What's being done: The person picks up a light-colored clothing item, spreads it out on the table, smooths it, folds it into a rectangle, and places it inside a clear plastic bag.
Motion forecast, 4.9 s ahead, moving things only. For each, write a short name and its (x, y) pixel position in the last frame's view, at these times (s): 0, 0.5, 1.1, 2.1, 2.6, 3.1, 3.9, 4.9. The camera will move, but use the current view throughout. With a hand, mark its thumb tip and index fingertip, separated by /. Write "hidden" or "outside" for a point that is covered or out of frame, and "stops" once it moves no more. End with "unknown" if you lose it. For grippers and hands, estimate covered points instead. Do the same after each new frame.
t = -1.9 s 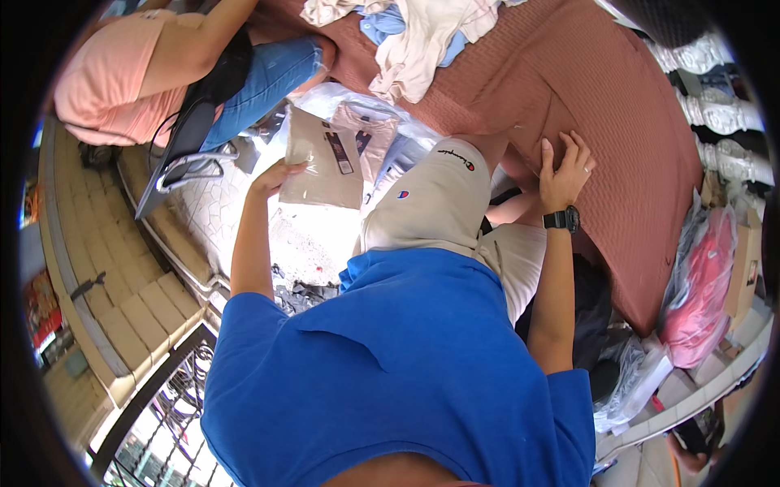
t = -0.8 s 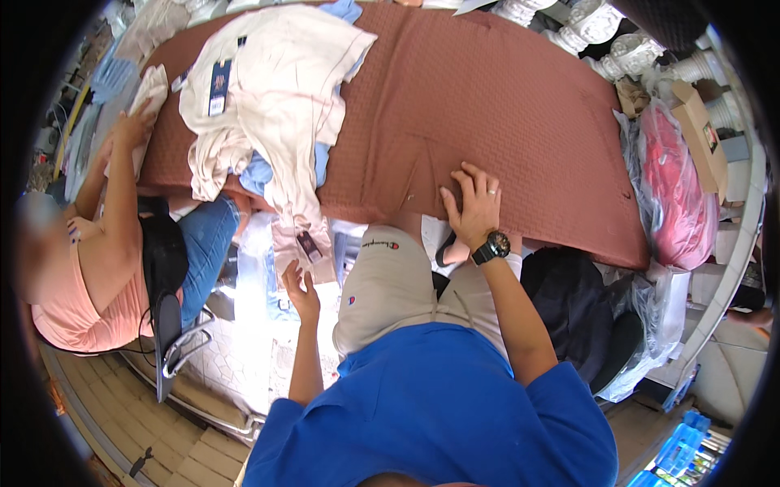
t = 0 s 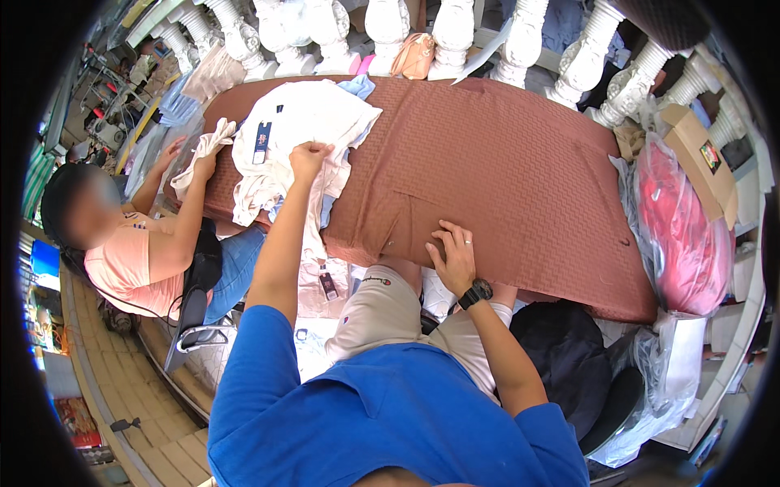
cream long-sleeved shirt: (311, 131) (313, 121) (361, 108) (471, 200) (472, 198) (481, 177) (470, 169) (475, 171)
left hand: (330, 146)/(322, 147) (295, 26)/(288, 28) unknown
right hand: (432, 246)/(438, 233) (421, 176)/(433, 153) (398, 94)/(423, 58) (516, 284)/(519, 251) (474, 284)/(483, 247) (562, 239)/(563, 229) (592, 223)/(594, 218) (601, 215)/(598, 209)

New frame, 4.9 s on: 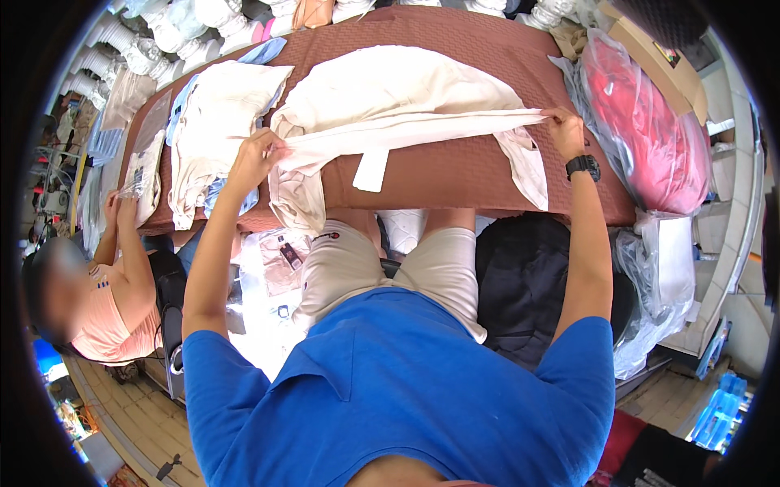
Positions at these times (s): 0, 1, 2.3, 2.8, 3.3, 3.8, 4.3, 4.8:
cream long-sleeved shirt: (396, 100) (348, 75) (417, 46) outside (374, 78) (374, 84) (351, 77) (330, 72)
left hand: (283, 150)/(280, 142) outside (265, 105)/(270, 86) unknown
right hand: (549, 117)/(545, 111) (481, 60)/(458, 21) outside unknown

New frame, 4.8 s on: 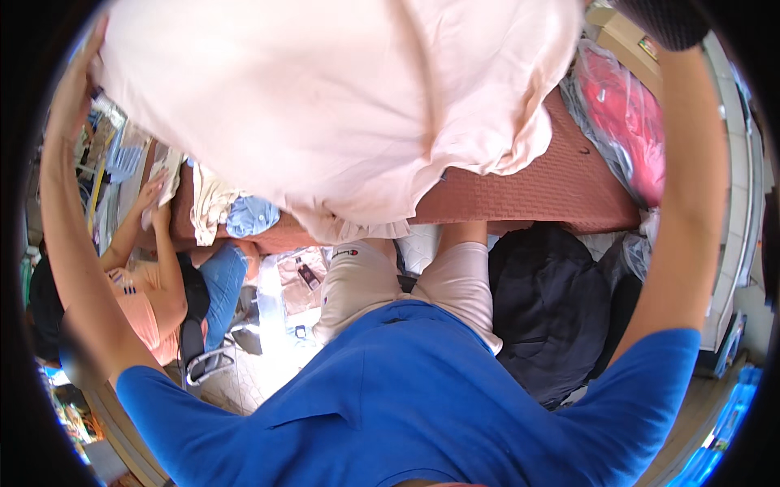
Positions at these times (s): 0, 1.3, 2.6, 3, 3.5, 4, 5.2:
cream long-sleeved shirt: (347, 97) (425, 158) (434, 170) (427, 148) (420, 147) (427, 161) (430, 141)

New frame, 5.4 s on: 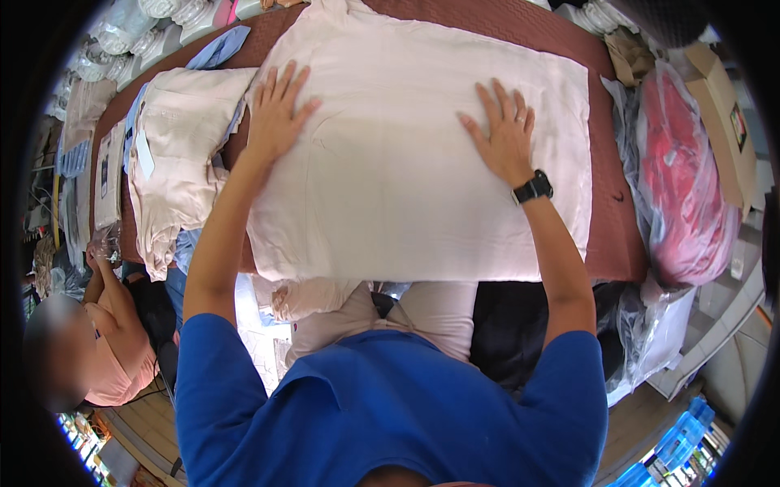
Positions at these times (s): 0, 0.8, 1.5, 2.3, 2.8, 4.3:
white paper sheet: (670, 322) (670, 322) (672, 326) (468, 220) (439, 213) (438, 216)
clear plastic bag: hidden (673, 343) (671, 332) (454, 252) (411, 227) (409, 220)
left hand: (320, 104)/(311, 70) (379, 178)/(376, 141) (374, 178)/(371, 143) (434, 225)/(409, 169) (341, 165)/(325, 132) (336, 164)/(357, 161)
right hand: (463, 122)/(482, 88) (392, 197)/(399, 166) (662, 338)/(663, 335) (422, 173)/(420, 170) (405, 177)/(405, 157) (367, 205)/(373, 164)

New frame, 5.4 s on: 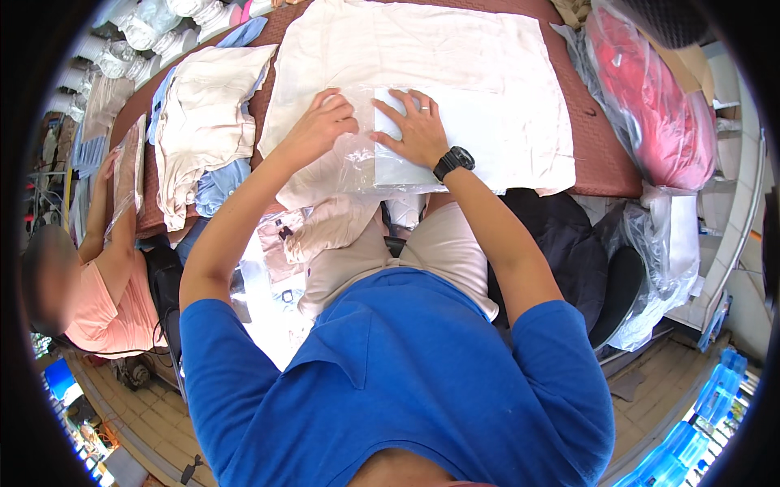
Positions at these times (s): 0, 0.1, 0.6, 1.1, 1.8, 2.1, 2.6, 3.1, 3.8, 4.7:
white paper sheet: (436, 138) (436, 138) (436, 138) (436, 138) (440, 137) (441, 139) (468, 106) (413, 101) (382, 138) (412, 130)
clear plastic bag: (414, 139) (413, 139) (414, 140) (413, 140) (423, 139) (423, 142) (459, 106) (622, 220) (668, 225) (672, 234)
left hand: (339, 128)/(348, 129) (324, 128)/(332, 123) (335, 148)/(346, 147) (263, 144)/(264, 133) (364, 133)/(370, 125) (386, 128)/(381, 130) (370, 98)/(364, 106) (331, 90)/(328, 87) (322, 126)/(322, 128) (342, 117)/(341, 114)
right hand: (374, 135)/(377, 100) (375, 135)/(377, 101) (373, 136)/(378, 102) (376, 132)/(380, 99) (496, 113)/(502, 109) (499, 112)/(503, 111) (557, 97)/(550, 98) (701, 205)/(700, 202) (703, 233)/(708, 232) (550, 142)/(557, 121)

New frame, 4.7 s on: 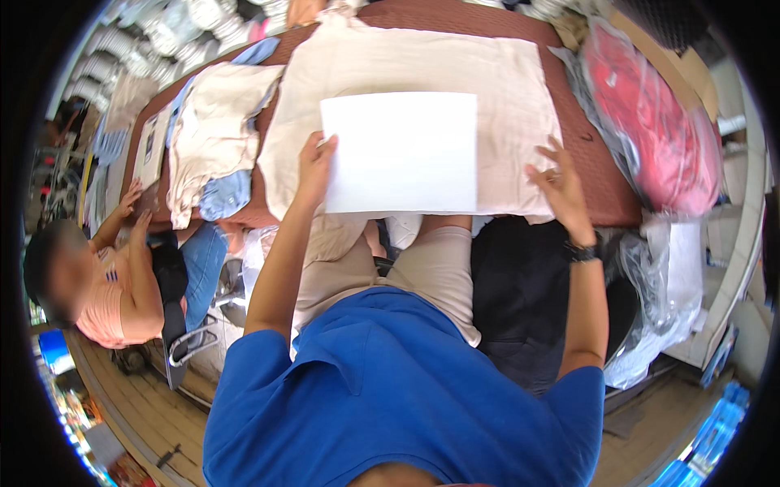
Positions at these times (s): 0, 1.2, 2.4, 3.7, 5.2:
white paper sheet: (400, 152) (332, 117) (330, 119) hidden (336, 117)
left hand: (336, 137)/(337, 135) (291, 136)/(294, 117) (288, 135)/(291, 115) (274, 134)/(274, 124) (282, 91)/(280, 94)
right hand: (536, 166)/(546, 145) (394, 130)/(391, 111) (392, 134)/(391, 119) unknown

